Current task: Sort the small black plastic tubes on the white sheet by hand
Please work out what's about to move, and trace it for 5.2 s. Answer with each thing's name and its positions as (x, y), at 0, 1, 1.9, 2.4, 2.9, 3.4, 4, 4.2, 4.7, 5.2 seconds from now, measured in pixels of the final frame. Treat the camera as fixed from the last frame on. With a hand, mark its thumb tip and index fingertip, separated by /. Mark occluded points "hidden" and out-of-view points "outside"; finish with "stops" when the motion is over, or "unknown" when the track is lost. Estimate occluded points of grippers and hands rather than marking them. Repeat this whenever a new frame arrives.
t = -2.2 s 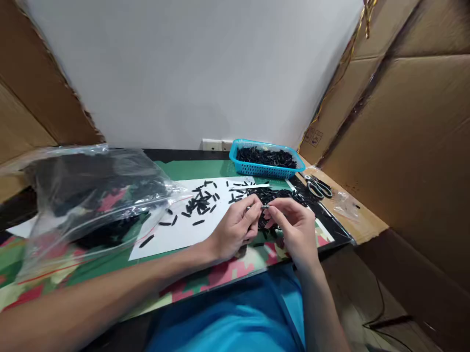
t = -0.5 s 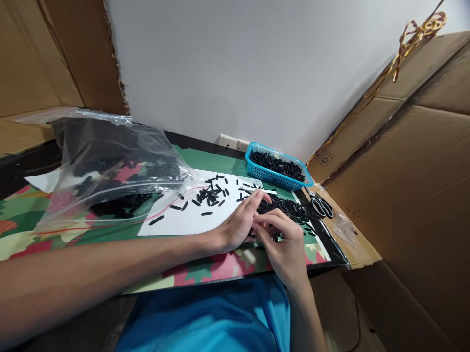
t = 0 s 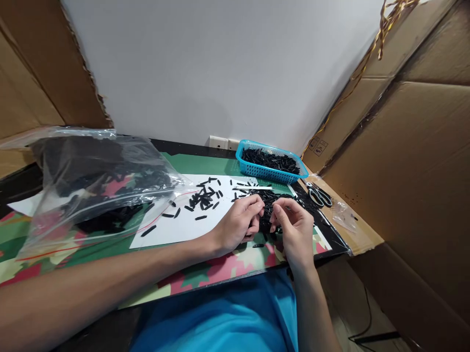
small black plastic tube: (270, 205) (267, 204) (263, 202) (269, 138) hidden hidden hidden hidden hidden hidden
handful of black plastic tubes: hidden hidden hidden (240, 211) (241, 214) (247, 224) hidden hidden hidden hidden
left hand: (266, 201)/(261, 214) (267, 199)/(257, 215) (270, 202)/(254, 218) (246, 184)/(247, 201) (247, 187)/(250, 202) (259, 190)/(261, 206) (269, 203)/(258, 219) (269, 203)/(260, 217) (269, 202)/(261, 215) (264, 199)/(262, 212)
right hand: (274, 204)/(272, 207) (272, 204)/(268, 210) (265, 201)/(263, 215) (272, 135)/(271, 150) (253, 194)/(251, 202) (251, 220)/(248, 225) (271, 203)/(270, 207) (272, 204)/(271, 207) (272, 204)/(272, 205) (270, 208)/(270, 209)

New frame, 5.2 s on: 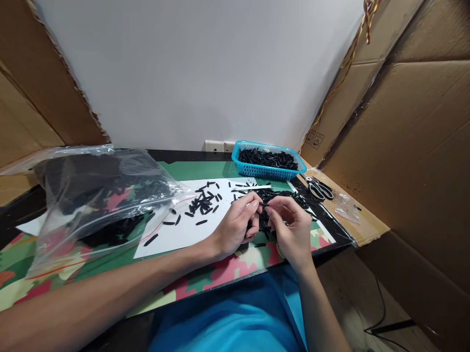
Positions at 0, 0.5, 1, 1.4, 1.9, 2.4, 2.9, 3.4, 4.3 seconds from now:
small black plastic tube: (264, 205) (263, 204) (262, 205) (264, 203) (252, 141) hidden hidden hidden hidden
handful of black plastic tubes: hidden hidden hidden hidden hidden (243, 223) (249, 234) hidden hidden
left hand: (261, 199)/(260, 212) (260, 199)/(261, 209) (261, 199)/(262, 209) (261, 200)/(261, 209) (256, 201)/(255, 215) (248, 190)/(259, 205) (260, 195)/(266, 210) (265, 201)/(255, 216) (266, 200)/(255, 219)
right hand: (268, 208)/(268, 208) (268, 206)/(266, 206) (268, 208)/(267, 206) (267, 207)/(266, 207) (256, 143)/(259, 141) (252, 219)/(248, 222) (249, 227)/(245, 231) (268, 208)/(267, 211) (269, 204)/(268, 212)

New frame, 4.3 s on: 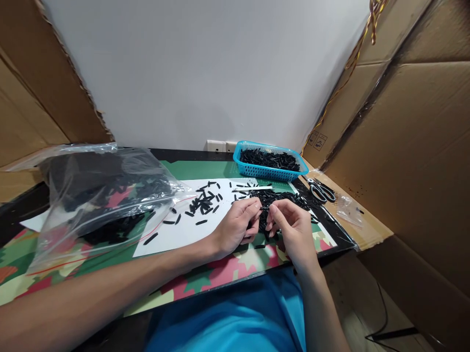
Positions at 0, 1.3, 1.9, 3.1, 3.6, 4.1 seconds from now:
small black plastic tube: (266, 207) (287, 176) hidden hidden hidden hidden
small black plastic tube: hidden hidden hidden (255, 217) (267, 207) (265, 206)
left hand: (266, 201)/(256, 220) (259, 199)/(259, 213) (251, 192)/(257, 207) (258, 194)/(264, 206) (266, 204)/(260, 216) (265, 200)/(258, 215)
right hand: (269, 205)/(268, 213) (289, 167)/(288, 174) (263, 197)/(260, 204) (258, 214)/(258, 222) (270, 205)/(271, 211) (268, 208)/(265, 212)

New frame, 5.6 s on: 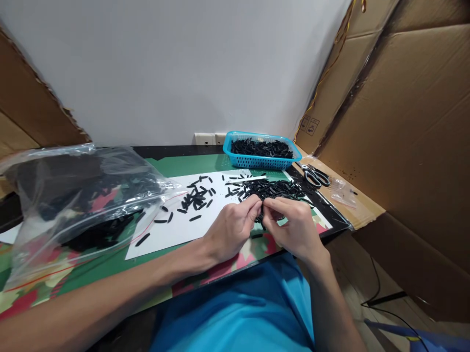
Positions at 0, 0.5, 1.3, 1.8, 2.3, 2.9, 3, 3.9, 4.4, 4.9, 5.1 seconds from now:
small black plastic tube: (262, 203) (260, 199) (261, 199) (261, 197) (261, 202) (260, 207) (261, 205) (242, 150) hidden hidden hidden
small black plastic tube: hidden hidden hidden hidden hidden hidden hidden hidden hidden (253, 202) (267, 195)
left hand: (261, 206)/(255, 222) (258, 194)/(253, 213) (259, 195)/(253, 214) (260, 195)/(251, 213) (262, 202)/(253, 218) (263, 202)/(255, 221) (262, 201)/(254, 220) (240, 184)/(249, 203) (244, 181)/(267, 191) (258, 188)/(261, 196) (260, 192)/(257, 206)
right hand: (266, 210)/(268, 224) (265, 206)/(263, 203) (267, 201)/(263, 208) (269, 199)/(263, 198) (267, 208)/(261, 211) (263, 207)/(266, 213) (262, 205)/(265, 212) (243, 149)/(242, 147) (249, 212)/(242, 213) (258, 204)/(254, 206) (269, 195)/(269, 195)

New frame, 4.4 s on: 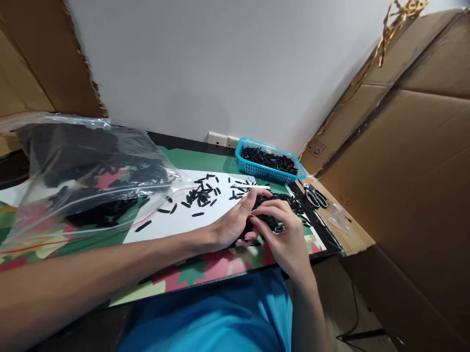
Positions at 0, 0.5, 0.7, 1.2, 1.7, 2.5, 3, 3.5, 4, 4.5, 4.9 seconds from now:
small black plastic tube: hidden (261, 208) (274, 204) (266, 203) (267, 205) (267, 206) hidden hidden hidden hidden hidden
small black plastic tube: hidden hidden hidden hidden hidden hidden hidden hidden (260, 209) (270, 205) (269, 204)
left hand: (259, 186)/(273, 200) (267, 196)/(267, 204) (268, 200)/(262, 213) (269, 198)/(259, 208) (266, 199)/(259, 207) (266, 198)/(259, 208) (259, 188)/(268, 201) (259, 188)/(267, 201) (266, 193)/(265, 206) (269, 203)/(262, 212) (268, 202)/(260, 211)
right hand: (256, 217)/(250, 217) (266, 211)/(261, 212) (277, 205)/(276, 205) (268, 205)/(268, 203) (270, 207)/(270, 207) (271, 207)/(272, 207) (260, 215)/(256, 216) (259, 215)/(257, 219) (263, 210)/(261, 214) (273, 205)/(271, 208) (273, 205)/(270, 208)

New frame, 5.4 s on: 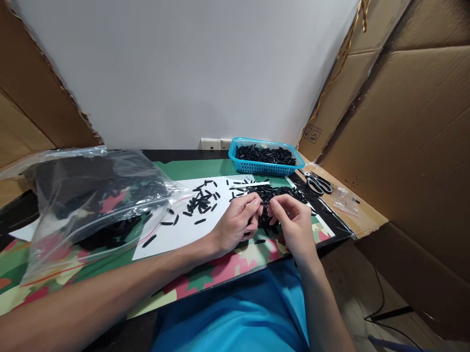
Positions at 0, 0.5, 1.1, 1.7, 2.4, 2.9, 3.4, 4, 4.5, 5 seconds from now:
small black plastic tube: (266, 202) (264, 204) (307, 126) hidden hidden hidden hidden hidden hidden hidden
left hand: (264, 198)/(258, 215) (264, 198)/(257, 217) (253, 188)/(252, 210) (251, 186)/(262, 203) (259, 190)/(267, 205) (262, 195)/(259, 210) (263, 199)/(259, 213) (263, 198)/(258, 210) (265, 198)/(262, 212) (268, 201)/(261, 216)
right hand: (269, 199)/(268, 209) (270, 199)/(267, 211) (311, 131)/(302, 142) (255, 214)/(250, 215) (256, 218)/(248, 225) (275, 200)/(271, 206) (272, 201)/(269, 206) (268, 203)/(267, 204) (272, 203)/(266, 206) (270, 210)/(264, 217)

